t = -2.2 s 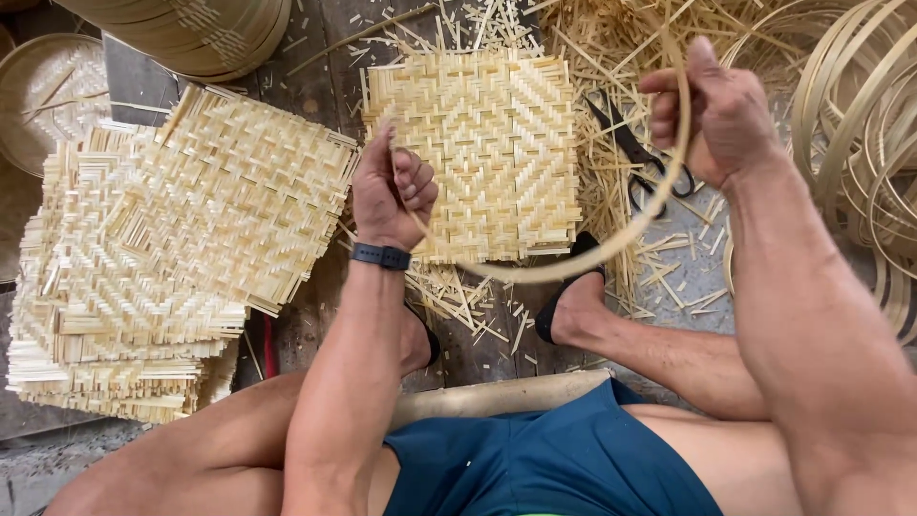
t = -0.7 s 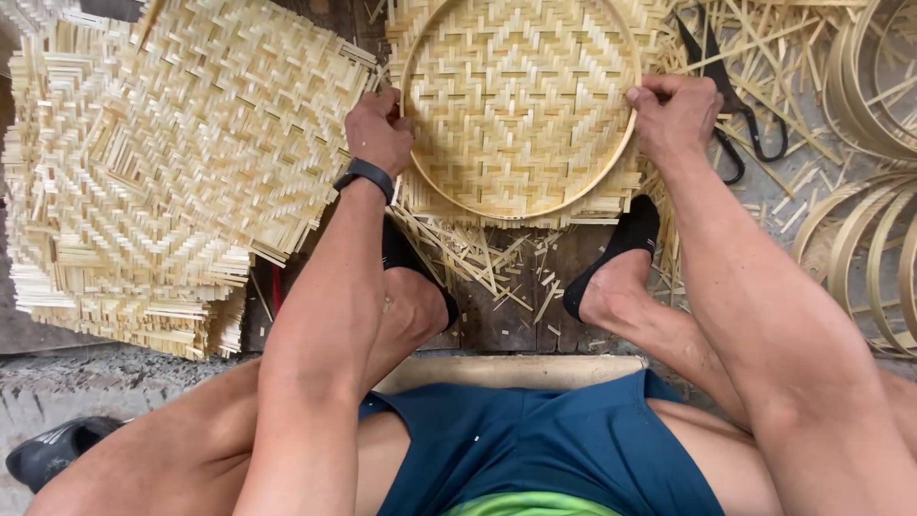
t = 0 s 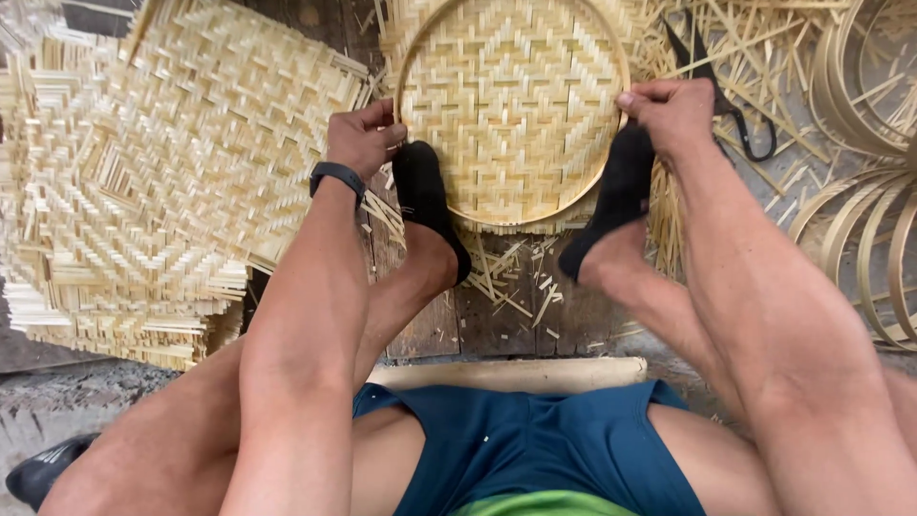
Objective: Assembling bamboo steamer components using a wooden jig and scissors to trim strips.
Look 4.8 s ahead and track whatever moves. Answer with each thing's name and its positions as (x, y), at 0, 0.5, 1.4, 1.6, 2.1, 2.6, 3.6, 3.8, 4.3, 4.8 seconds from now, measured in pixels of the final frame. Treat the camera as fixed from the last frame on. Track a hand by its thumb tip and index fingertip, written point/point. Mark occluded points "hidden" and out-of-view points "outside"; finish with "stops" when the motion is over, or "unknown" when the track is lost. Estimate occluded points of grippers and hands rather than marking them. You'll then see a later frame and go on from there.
thin bamboo hoop: (512, 103) (531, 83) (513, 120) (519, 119) (498, 142) (504, 102) (531, 92) (514, 88) (518, 102) (511, 108)
woven bamboo mat: (512, 103) (530, 71) (515, 107) (520, 111) (500, 137) (503, 97) (531, 93) (513, 90) (520, 104) (515, 110)
round wooden jig: hidden hidden hidden hidden hidden hidden (529, 98) (512, 93) (516, 107) (510, 113)
black scissors: (716, 95) (716, 95) (716, 95) (716, 95) (716, 95) (716, 95) (716, 95) (716, 95) (716, 95) (694, 150)
left hand: (404, 130)/(400, 106) outside outside/(499, 12) outside/(504, 15) (435, 27)/(424, 76) (310, 121)/(293, 121) (404, 63)/(419, 71) (538, 133)/(518, 118) (532, 151)/(513, 164) (572, 95)/(488, 58)
right hand: (623, 104)/(631, 95) (470, 209)/(476, 142) outside/(567, 7) (606, 15)/(594, 77) (591, 32)/(587, 74) outside (666, 67)/(637, 68) (544, 60)/(561, 15) (537, 88)/(541, 56) (695, 205)/(705, 188)

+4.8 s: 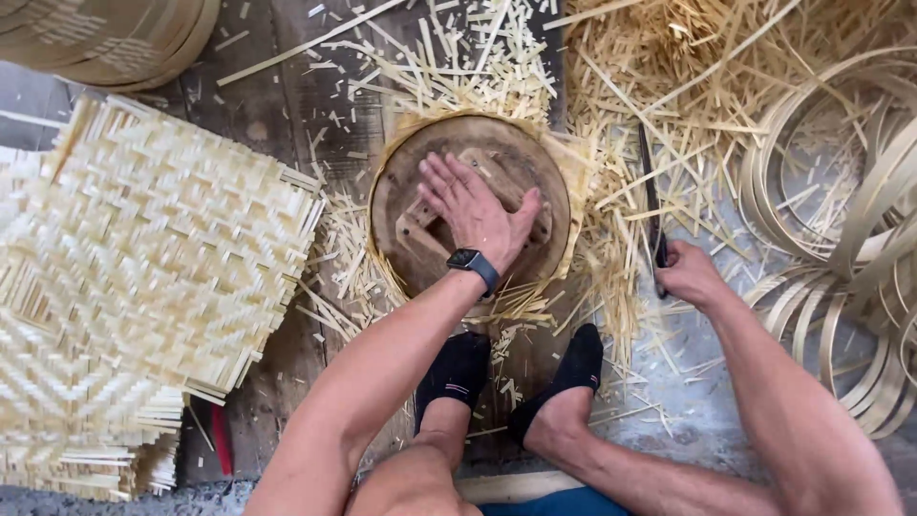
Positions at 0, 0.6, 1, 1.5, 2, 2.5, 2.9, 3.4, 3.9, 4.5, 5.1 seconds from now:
thin bamboo hoop: (470, 206) (467, 215) (466, 218) (477, 216) (481, 207) (480, 206) (484, 215) (474, 211) (478, 211) (485, 222) (485, 214)
round wooden jig: (470, 206) (467, 216) (466, 218) (477, 218) (480, 207) (480, 206) (484, 215) (474, 211) (478, 211) (484, 222) (486, 217)
black scissors: (655, 222) (600, 207) (594, 182) (619, 183) (624, 187) (622, 181) (629, 177) (624, 181) (625, 182) (580, 161) (578, 156)
left hand: (533, 189)/(444, 151) (531, 249)/(501, 177) (521, 259)/(508, 181) (496, 293)/(537, 222) (532, 274)/(503, 193) (516, 283)/(513, 199) (486, 302)/(521, 220) (535, 271)/(506, 183) (523, 285)/(530, 192) (494, 310)/(548, 232) (557, 279)/(518, 203)
right hand: (658, 273)/(667, 255) (626, 234)/(636, 228) (613, 193)/(643, 200) (648, 197)/(674, 216) (646, 208)/(663, 211) (646, 216)/(665, 207) (651, 186)/(667, 190) (650, 208)/(670, 204) (645, 191)/(667, 208) (630, 171)/(642, 177) (603, 187)/(634, 175)

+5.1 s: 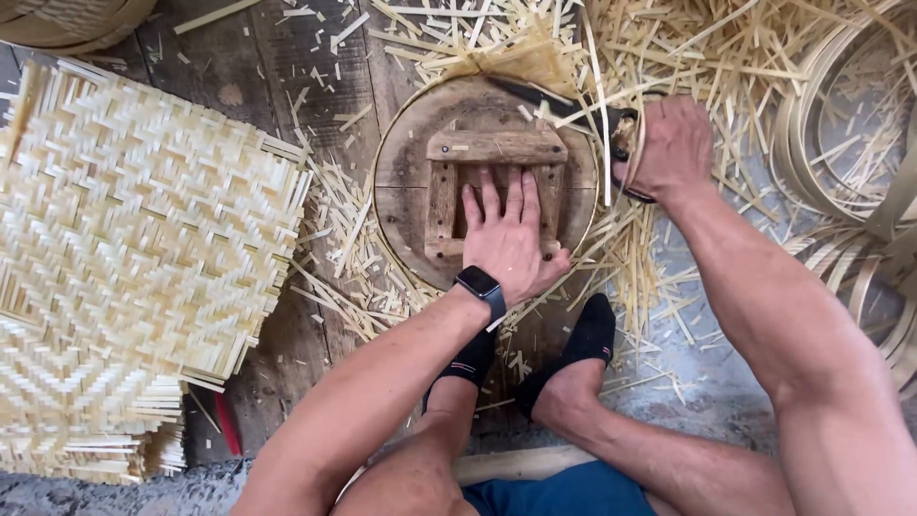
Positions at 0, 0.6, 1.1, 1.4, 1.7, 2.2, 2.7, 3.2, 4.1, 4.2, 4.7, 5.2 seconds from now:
thin bamboo hoop: (486, 186) (474, 201) (483, 202) (482, 202) (482, 196) (481, 191) (467, 201) (494, 190) (468, 137) (448, 155) (421, 62) hidden
woven bamboo mat: (486, 181) hidden hidden hidden hidden hidden hidden hidden (463, 132) (450, 152) (425, 60) hidden
round wooden jig: (487, 189) (474, 201) (483, 202) (482, 204) (486, 200) (485, 195) (467, 204) (494, 192) (499, 152) (498, 175) (660, 217) (453, 209)
black scissors: (587, 120) (612, 142) (628, 111) (710, 87) (684, 122) stops
woven bamboo mat: (146, 222) (146, 222) (146, 222) (146, 222) (146, 222) (146, 222) (146, 222) (146, 222) (146, 222) (146, 222) (146, 222) (87, 233)
left hand: (562, 256)/(521, 174) (507, 299)/(517, 209) (483, 310)/(523, 227) (519, 178)/(516, 167) (576, 79)/(544, 88) (521, 53)/(499, 77) (416, 103)/(397, 107) (399, 220)/(394, 227) (457, 233)/(414, 196) (405, 247)/(383, 183) (358, 185)/(375, 173) (241, 295)/(224, 235)
right hand: (612, 153)/(646, 140) (653, 167)/(673, 161) (663, 148)/(685, 148) (710, 160)/(754, 136) (587, 205)/(589, 203) (581, 205)/(587, 205) (614, 202)/(616, 196) (574, 248)/(579, 248) (476, 167)/(483, 167) (516, 192)/(507, 182) (739, 260)/(703, 208) (577, 207)/(526, 169)

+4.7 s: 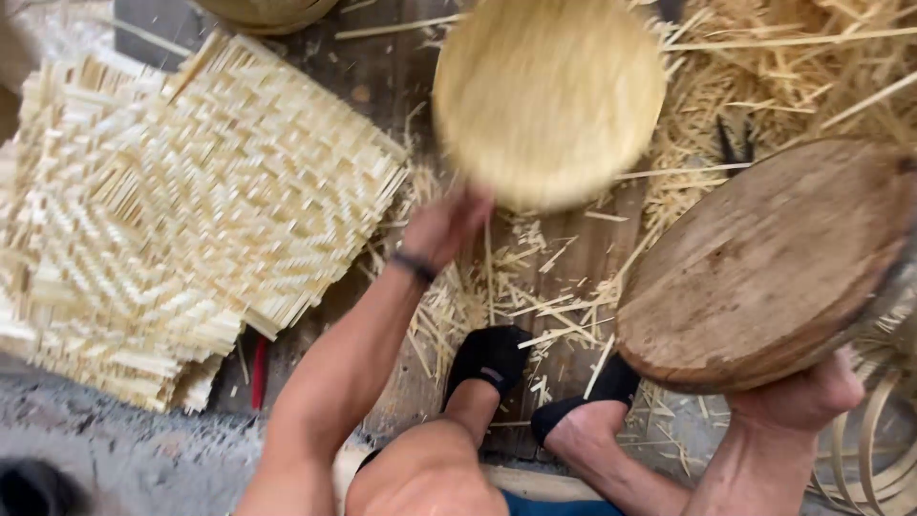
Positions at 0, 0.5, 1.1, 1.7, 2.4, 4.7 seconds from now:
round wooden jig: (774, 265) (572, 219) (573, 233) hidden hidden hidden
woven bamboo mat: (255, 183) (235, 164) (259, 175) (539, 226) (546, 213) (561, 201)
left hand: (459, 186)/(471, 180) (325, 256)/(328, 199) (333, 235)/(323, 199) (499, 380)/(539, 303) (445, 219)/(422, 215) unknown
right hand: (822, 328)/(790, 277) (674, 248)/(625, 207) (636, 287)/(634, 271) (630, 263)/(629, 253) (531, 279)/(545, 233) outside

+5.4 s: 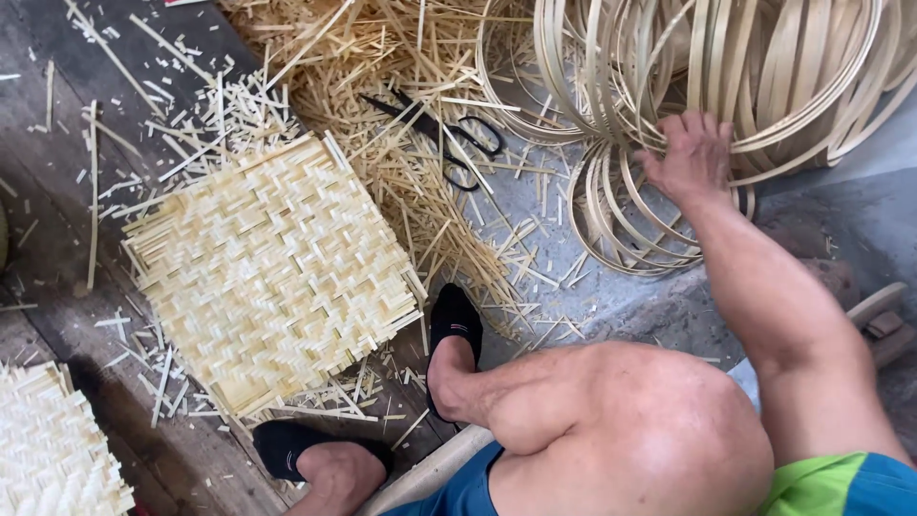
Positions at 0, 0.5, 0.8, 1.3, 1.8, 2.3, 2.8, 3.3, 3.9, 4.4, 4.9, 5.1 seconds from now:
thin bamboo hoop: hidden (601, 35) (394, 279) (400, 425) (274, 328) (280, 317) (271, 267) (295, 259) (299, 258) (301, 263) (293, 257) (299, 270)
right hand: (633, 158)/(670, 128) (701, 35)/(695, 45) (444, 142)/(437, 123) (295, 393)/(299, 382) (246, 226)/(268, 208) (325, 172)/(381, 213) (351, 216)/(352, 197) (358, 200)/(359, 193) (358, 199)/(365, 200) (359, 202)/(368, 202) (296, 369)/(260, 321) (294, 366)/(269, 326)

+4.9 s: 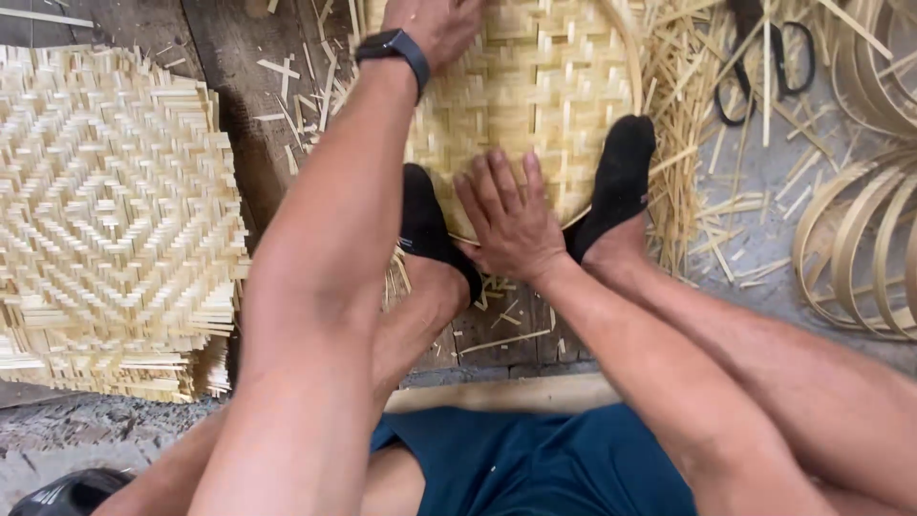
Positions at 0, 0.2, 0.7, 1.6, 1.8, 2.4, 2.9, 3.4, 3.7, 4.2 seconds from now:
round wooden jig: hidden hidden hidden hidden hidden hidden (543, 112) (518, 136) (507, 127) (501, 132)
black scissors: (754, 32) (754, 32) (754, 32) (754, 32) (754, 32) (754, 32) (754, 32) (754, 32) (705, 98) (646, 136)
woven bamboo mat: (519, 115) (513, 117) (510, 118) (507, 123) (507, 123) (478, 120) (547, 108) (520, 137) (501, 129) (498, 134)
thin bamboo hoop: (519, 112) (512, 131) (510, 125) (507, 128) (507, 128) (479, 125) (545, 113) (520, 135) (508, 126) (502, 131)
right hand: (458, 241)/(461, 173) (459, 238)/(460, 180) outside/(549, 10) (884, 15)/(889, 36) (730, 162)/(730, 150) (625, 85)/(585, 115) (678, 105)/(637, 108) (708, 126)/(756, 92) (667, 173)/(667, 150) (626, 182)/(667, 161)

